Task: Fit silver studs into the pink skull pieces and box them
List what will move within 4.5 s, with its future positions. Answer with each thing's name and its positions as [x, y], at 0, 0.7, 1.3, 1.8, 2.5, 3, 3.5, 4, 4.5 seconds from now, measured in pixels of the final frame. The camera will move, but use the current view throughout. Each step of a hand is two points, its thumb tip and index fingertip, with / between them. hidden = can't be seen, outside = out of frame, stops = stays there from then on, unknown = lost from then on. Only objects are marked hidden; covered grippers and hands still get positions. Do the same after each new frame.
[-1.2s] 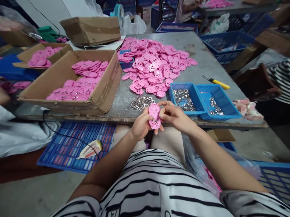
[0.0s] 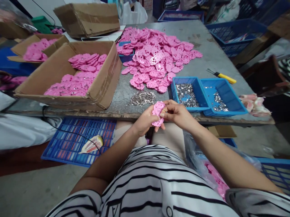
pink plastic skull piece: [158, 113] [156, 110] [74, 34] [100, 57] hidden hidden hidden hidden hidden
pink plastic skull piece: hidden hidden hidden hidden hidden hidden hidden [157, 110] [141, 113]
left hand: [163, 118]/[165, 107] [160, 118]/[159, 108] [84, 47]/[80, 36] [100, 49]/[100, 53] [111, 56]/[109, 55] [138, 40]/[140, 39] [158, 73]/[162, 71] [152, 111]/[159, 104] [142, 111]/[142, 110]
right hand: [159, 114]/[162, 117] [157, 112]/[159, 118] [159, 107]/[160, 110] unknown

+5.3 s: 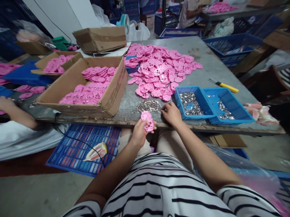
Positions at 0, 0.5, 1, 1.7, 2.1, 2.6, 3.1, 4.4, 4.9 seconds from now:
pink plastic skull piece: [148, 121] [150, 114] [151, 112] [152, 117] [149, 115] [153, 113] [153, 117] [152, 118] [155, 120]
left hand: [149, 120]/[149, 118] [155, 116]/[151, 112] [156, 114]/[152, 110] [161, 118]/[155, 115] [159, 117]/[151, 114] [154, 114]/[154, 106] [162, 125]/[154, 110] [157, 122]/[152, 111] [157, 124]/[158, 114]

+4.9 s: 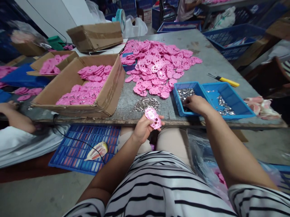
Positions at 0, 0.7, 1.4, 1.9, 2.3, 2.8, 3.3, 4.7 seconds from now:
small silver stud: hidden hidden hidden [181, 100] [157, 114] [156, 119] [156, 118] hidden
left hand: [155, 122]/[156, 111] [154, 122]/[154, 113] [155, 122]/[155, 114] [159, 120]/[154, 113] [160, 118]/[150, 113] [158, 120]/[149, 114] [152, 116]/[154, 106] [153, 116]/[154, 107]
right hand: [184, 105]/[183, 106] [187, 102]/[185, 102] [185, 101]/[185, 102] [180, 98]/[183, 100] [157, 115]/[160, 116] [154, 118]/[160, 119] [156, 117]/[159, 121] [157, 118]/[160, 122]

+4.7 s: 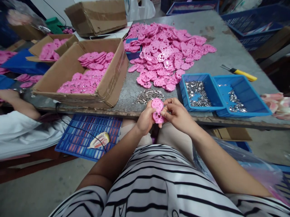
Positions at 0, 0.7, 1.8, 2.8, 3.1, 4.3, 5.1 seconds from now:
small silver stud: hidden hidden hidden hidden hidden [165, 116] [162, 110]
left hand: [157, 110]/[159, 100] [160, 113]/[158, 104] [162, 116]/[158, 105] [160, 118]/[157, 107] [161, 117]/[158, 106] [169, 116]/[160, 107] [143, 102]/[155, 92]
right hand: [161, 112]/[164, 116] [188, 89]/[188, 86] [192, 95]/[192, 97] [195, 94]/[200, 96] [193, 91]/[200, 94] [167, 114]/[165, 118] [162, 109]/[165, 113]

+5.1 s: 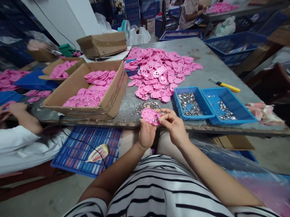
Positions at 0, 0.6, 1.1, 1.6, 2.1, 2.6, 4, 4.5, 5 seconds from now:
pink plastic skull piece: [151, 116] [152, 116] [154, 117] [154, 117] [156, 119] [157, 120] [157, 121] [154, 120] [152, 120]
small silver stud: hidden hidden hidden hidden hidden hidden [209, 100] [161, 122] [159, 123]
left hand: [140, 113]/[151, 104] [144, 115]/[152, 105] [146, 112]/[152, 105] [162, 123]/[154, 109] [163, 124]/[156, 111] [163, 125]/[158, 114] [165, 124]/[158, 114] [164, 123]/[153, 113] [161, 123]/[152, 113]
right hand: [158, 118]/[161, 122] [158, 118]/[160, 122] [158, 119]/[164, 119] [215, 109]/[216, 111] [214, 112]/[211, 112] [214, 112]/[210, 111] [208, 100]/[208, 102] [161, 121]/[165, 126] [159, 123]/[162, 125]

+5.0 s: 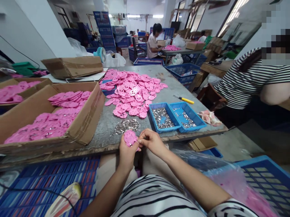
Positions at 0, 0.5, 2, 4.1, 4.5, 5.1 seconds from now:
pink plastic skull piece: [131, 139] [131, 137] [138, 142] [72, 100] hidden hidden
left hand: [140, 140]/[131, 131] [141, 140]/[131, 131] [140, 146]/[141, 134] [76, 105]/[70, 100] [85, 111]/[78, 108] [84, 111]/[83, 110]

